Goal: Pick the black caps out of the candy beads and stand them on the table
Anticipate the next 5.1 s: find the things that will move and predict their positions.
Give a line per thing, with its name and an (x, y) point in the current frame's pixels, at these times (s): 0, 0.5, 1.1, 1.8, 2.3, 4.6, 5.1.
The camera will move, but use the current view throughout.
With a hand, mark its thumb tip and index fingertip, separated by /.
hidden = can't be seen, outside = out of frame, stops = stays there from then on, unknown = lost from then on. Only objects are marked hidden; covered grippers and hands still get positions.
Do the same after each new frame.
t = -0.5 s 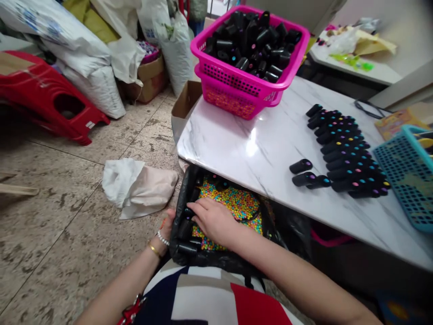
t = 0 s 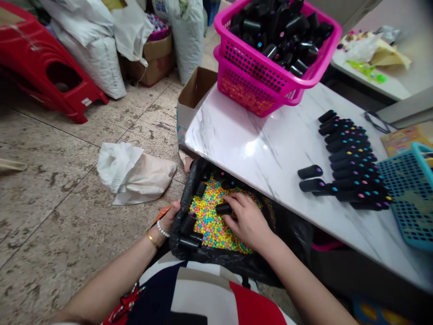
black cap: (224, 209) (229, 207) (236, 207) (213, 222) (232, 219) (312, 181) (312, 181)
black cap: (188, 224) (188, 224) (188, 224) (188, 224) (188, 224) hidden (235, 217)
right hand: (226, 213)/(223, 197) (227, 211)/(228, 195) (237, 213)/(235, 202) (224, 222)/(217, 212) (236, 224)/(229, 214) (188, 226)/(184, 220) (235, 222)/(232, 212)

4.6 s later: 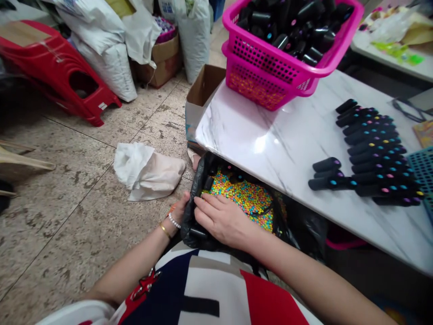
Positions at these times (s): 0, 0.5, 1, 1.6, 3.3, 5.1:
black cap: hidden (246, 212) (244, 217) (236, 215) (336, 193) (336, 193)
black cap: hidden (201, 215) (201, 215) (201, 215) (229, 209) (366, 210)
right hand: (200, 218)/(197, 213) (246, 216)/(243, 207) (247, 222)/(243, 210) (241, 219)/(235, 211) (233, 213)/(227, 205) (354, 211)/(366, 204)

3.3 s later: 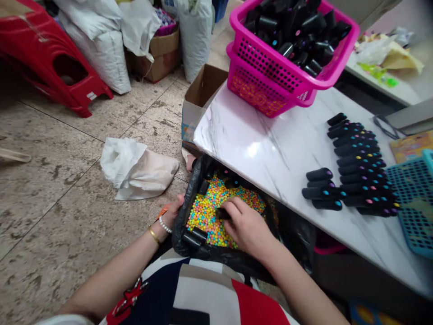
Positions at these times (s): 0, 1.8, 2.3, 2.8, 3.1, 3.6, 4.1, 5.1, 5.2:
black cap: (223, 214) (355, 220) (345, 202) stops
black cap: (200, 234) (200, 234) (200, 234) (214, 225) (235, 211) (231, 212) (241, 220) (270, 226) (253, 222)
left hand: (186, 195)/(198, 197) (177, 194)/(190, 196) (184, 192)/(199, 203) (183, 195)/(201, 196) (187, 193)/(200, 192) (185, 192)/(199, 198) stops
right hand: (228, 218)/(222, 210) (343, 220)/(353, 214) (320, 229)/(326, 221) (217, 232)/(210, 216) (246, 220)/(242, 207) (233, 217)/(228, 209) (245, 225)/(240, 215) (276, 232)/(277, 220) (261, 229)/(256, 219)

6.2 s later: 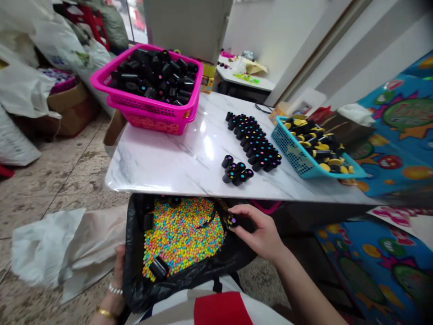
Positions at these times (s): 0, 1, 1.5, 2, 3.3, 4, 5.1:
black cap: (233, 220) (245, 210) (251, 183) stops
black cap: (159, 268) (159, 268) (159, 268) (157, 257) (200, 237) (268, 189) (259, 178)
black cap: (148, 221) (148, 221) (148, 221) (148, 221) (148, 221) (148, 221) (159, 227)
right hand: (234, 227)/(231, 215) (244, 216)/(245, 206) (257, 190)/(265, 181) (154, 277)/(143, 273) (204, 241)/(196, 232) (264, 196)/(265, 185) (161, 228)/(152, 223)

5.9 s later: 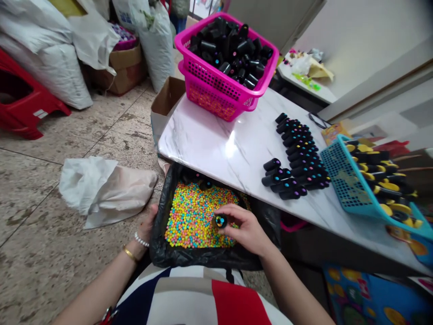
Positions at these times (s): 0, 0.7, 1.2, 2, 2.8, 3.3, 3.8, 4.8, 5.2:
black cap: (221, 220) (249, 172) (265, 167) stops
black cap: (205, 184) (205, 184) (205, 184) (205, 184) (201, 208) (219, 204) (262, 174) stops
black cap: hidden hidden hidden hidden (193, 177) (193, 177) (193, 177) (193, 180) (195, 195)
right hand: (219, 228)/(215, 214) (248, 179)/(253, 168) (229, 180)/(234, 157) (209, 194)/(208, 184) (202, 213)/(197, 203) (222, 211)/(220, 201) (256, 196)/(270, 188) (194, 185)/(192, 174) (202, 204)/(192, 196)

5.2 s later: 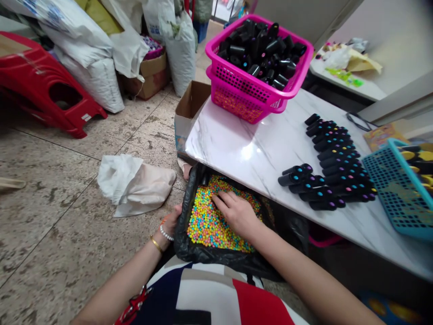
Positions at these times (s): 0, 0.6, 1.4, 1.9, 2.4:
black cap: (218, 196) (227, 206) (280, 181) (288, 167) (288, 167)
left hand: (180, 206)/(196, 202) (185, 201)/(194, 198) (179, 206)/(193, 207) (179, 205)/(192, 211) (181, 204)/(197, 206)
right hand: (224, 205)/(214, 197) (234, 211)/(223, 204) (270, 189)/(278, 178) (257, 194)/(261, 172) (219, 186)/(216, 180)

